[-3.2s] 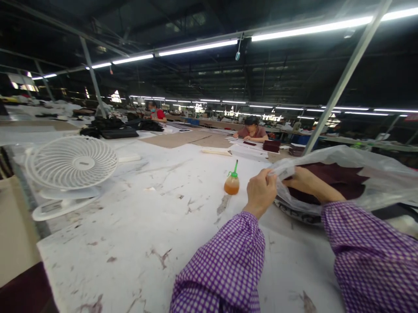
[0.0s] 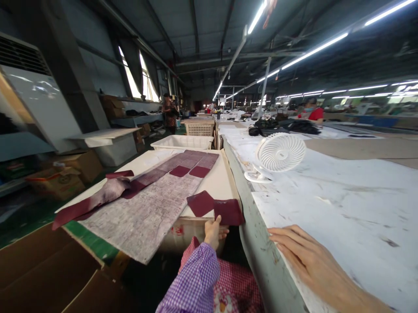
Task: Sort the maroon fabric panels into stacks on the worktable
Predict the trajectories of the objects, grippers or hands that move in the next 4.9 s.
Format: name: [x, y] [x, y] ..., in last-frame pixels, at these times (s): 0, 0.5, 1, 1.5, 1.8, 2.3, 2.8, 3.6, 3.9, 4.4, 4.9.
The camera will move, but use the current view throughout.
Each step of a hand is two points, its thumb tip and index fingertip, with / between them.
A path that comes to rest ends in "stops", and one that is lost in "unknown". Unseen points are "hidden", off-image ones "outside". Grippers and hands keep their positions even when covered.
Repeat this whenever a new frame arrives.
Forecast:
maroon fabric panel with clipped corners: [228, 212] [266, 236] outside outside outside outside outside outside outside outside outside
left hand: [222, 211]/[221, 219] [250, 228]/[258, 224] [319, 283]/[312, 261] outside outside outside/[405, 302] outside outside outside outside outside
right hand: [278, 246]/[267, 241] [301, 227]/[279, 211] outside/[368, 272] outside outside outside outside outside outside outside outside

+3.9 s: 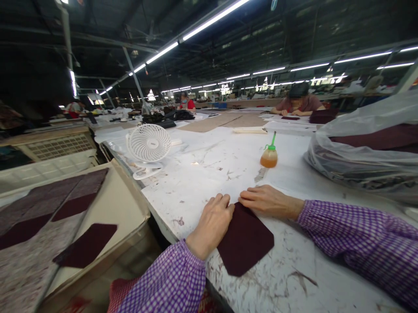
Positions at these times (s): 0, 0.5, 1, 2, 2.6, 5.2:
maroon fabric panel with clipped corners: [245, 239] [244, 240] [242, 245] [241, 247] [238, 246] [259, 190]
maroon fabric panel with clipped corners: [86, 245] [86, 245] [86, 245] [86, 245] [86, 245] [219, 228]
left hand: [228, 210]/[233, 213] [224, 210]/[232, 212] [222, 211]/[228, 215] [210, 219]/[212, 224] [196, 225]/[201, 229] [205, 260]/[208, 242]
right hand: [248, 201]/[244, 203] [246, 209]/[233, 210] [245, 208]/[224, 205] [239, 217]/[216, 218] [234, 217]/[206, 223] [227, 215]/[220, 197]

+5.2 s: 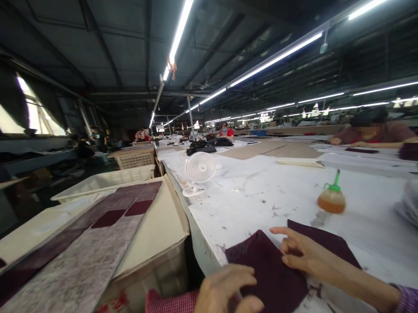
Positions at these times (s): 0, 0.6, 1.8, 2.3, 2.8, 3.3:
maroon fabric panel with clipped corners: [268, 270] [279, 288] [280, 295] [284, 295] [281, 292] [281, 290]
left hand: [259, 299]/[259, 279] [265, 241]/[267, 242] [264, 244]/[274, 251] [262, 245]/[271, 251] [245, 249]/[250, 255] [242, 250]/[247, 254]
right hand: [278, 256]/[267, 233] [299, 270]/[280, 243] [285, 244]/[287, 251] [286, 248]/[271, 247] [291, 257]/[264, 251] [278, 250]/[247, 251]

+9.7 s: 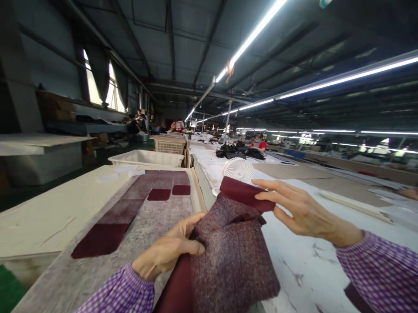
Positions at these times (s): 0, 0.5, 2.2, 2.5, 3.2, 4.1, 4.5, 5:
bunch of maroon panels with grey backing: [232, 243] [235, 251] [265, 236] [271, 237] stops
large maroon fabric panel: [178, 289] [175, 288] outside outside outside outside outside outside
left hand: [206, 255]/[219, 222] [202, 266]/[215, 226] [252, 229]/[249, 220] [251, 222]/[245, 216] [317, 275]/[319, 295] outside [314, 284]/[313, 290] [308, 282]/[307, 274]
right hand: [275, 203]/[256, 199] [264, 215]/[252, 200] [331, 288]/[310, 280] unknown

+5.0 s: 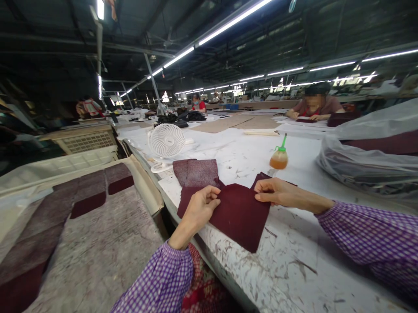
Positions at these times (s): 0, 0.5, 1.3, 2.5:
large maroon fabric panel: [238, 214] [258, 238] [244, 220] [248, 225]
left hand: [221, 200]/[221, 195] [241, 201]/[244, 204] [223, 207]/[217, 193] [226, 207]/[220, 196]
right hand: [253, 199]/[260, 201] [247, 204]/[240, 193] [251, 198]/[250, 190] [270, 161]/[281, 156]

